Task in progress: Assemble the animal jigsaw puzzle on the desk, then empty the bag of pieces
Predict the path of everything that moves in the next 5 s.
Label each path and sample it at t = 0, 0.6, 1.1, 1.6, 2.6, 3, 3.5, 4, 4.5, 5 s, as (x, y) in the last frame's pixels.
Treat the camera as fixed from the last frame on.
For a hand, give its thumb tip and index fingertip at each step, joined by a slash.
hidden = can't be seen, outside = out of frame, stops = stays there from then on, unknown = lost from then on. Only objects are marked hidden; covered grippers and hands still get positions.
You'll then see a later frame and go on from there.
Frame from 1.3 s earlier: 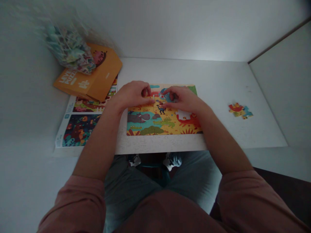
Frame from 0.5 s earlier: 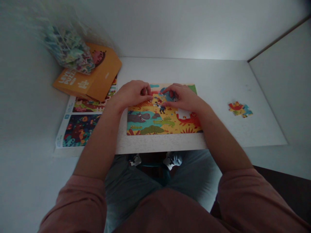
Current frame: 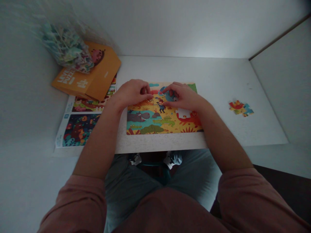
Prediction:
orange lion puzzle piece: (236, 106) (236, 106) (236, 106) (236, 106) (231, 99) (187, 103) (186, 113) stops
left hand: (150, 97)/(147, 97) (150, 98)/(147, 97) (151, 99)/(147, 97) (152, 97)/(147, 96) (152, 91)/(146, 90) (151, 91)/(147, 91) (153, 92)/(146, 89) (153, 92)/(146, 89) (152, 92)/(146, 89) (151, 90)/(145, 89)
right hand: (163, 105)/(161, 95) (163, 104)/(162, 98) (162, 103)/(161, 98) (239, 80)/(240, 82) (231, 102)/(238, 92) (187, 97)/(187, 93) (181, 110)/(181, 104) (180, 110)/(180, 104) (178, 111)/(180, 102) (210, 77)/(210, 76)

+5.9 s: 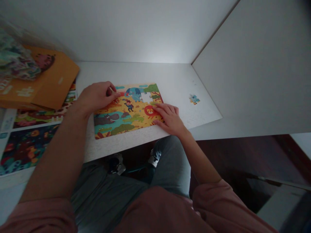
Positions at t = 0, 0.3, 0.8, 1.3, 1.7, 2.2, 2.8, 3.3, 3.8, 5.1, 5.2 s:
blue puzzle piece: (194, 99) (194, 99) (195, 99) (187, 90) (145, 89) (145, 96) (145, 98) (145, 99) (145, 99) hidden hidden
left hand: (118, 95)/(115, 94) (119, 95)/(116, 94) (119, 94)/(114, 96) (119, 95)/(115, 95) (118, 95)/(115, 95) (118, 95)/(115, 95) (118, 96)/(115, 94) (117, 96)/(114, 94) (118, 96)/(115, 95) (121, 107)/(115, 97) (123, 115)/(115, 101)
right hand: (153, 121)/(149, 108) (146, 123)/(144, 107) (189, 101)/(196, 96) (183, 89)/(191, 88) (144, 88)/(145, 84) (143, 94)/(146, 91) (144, 97)/(147, 94) (147, 101)/(146, 90) (146, 98)/(147, 86) (160, 73)/(156, 78) (150, 89)/(149, 86)

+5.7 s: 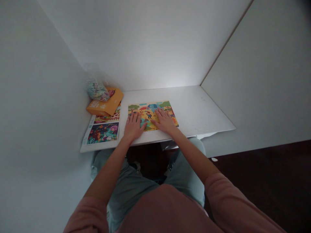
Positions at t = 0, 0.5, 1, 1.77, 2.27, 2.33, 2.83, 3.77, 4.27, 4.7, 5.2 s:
animal jigsaw puzzle: (152, 116) (159, 114) (183, 103) (188, 96) (191, 96) stops
clear plastic bag: (97, 87) (97, 87) (97, 87) (97, 87) (97, 87) (97, 87) (97, 87) (114, 92) (133, 108) (133, 108) (130, 101)
bunch of loose puzzle pieces: (98, 91) (98, 91) (98, 91) (98, 91) (98, 91) (98, 91) (98, 91) (115, 95) (139, 110) stops
left hand: (145, 122)/(141, 112) (140, 128)/(131, 117) (140, 128)/(124, 116) (139, 128)/(130, 117) (142, 129)/(132, 118) (141, 129)/(131, 118) (115, 110)/(102, 103) (115, 103)/(113, 93) (125, 112)/(123, 105) (128, 101)/(127, 107) (124, 94)/(126, 97)
right hand: (150, 120)/(153, 110) (156, 120)/(157, 109) (180, 106)/(183, 100) (189, 99)/(191, 93) (157, 112)/(155, 104) (155, 115)/(153, 106) (154, 115)/(154, 108) (153, 114)/(153, 109) (154, 114)/(154, 109) (157, 112)/(155, 109) (156, 112)/(155, 109)

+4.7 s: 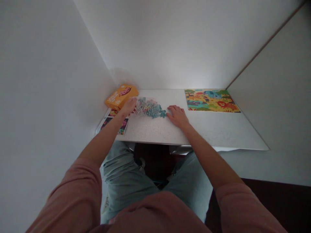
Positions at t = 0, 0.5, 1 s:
clear plastic bag: (145, 106) (142, 99) (134, 91)
left hand: (140, 98)/(139, 104) (137, 91)/(138, 94) (131, 65)/(121, 74)

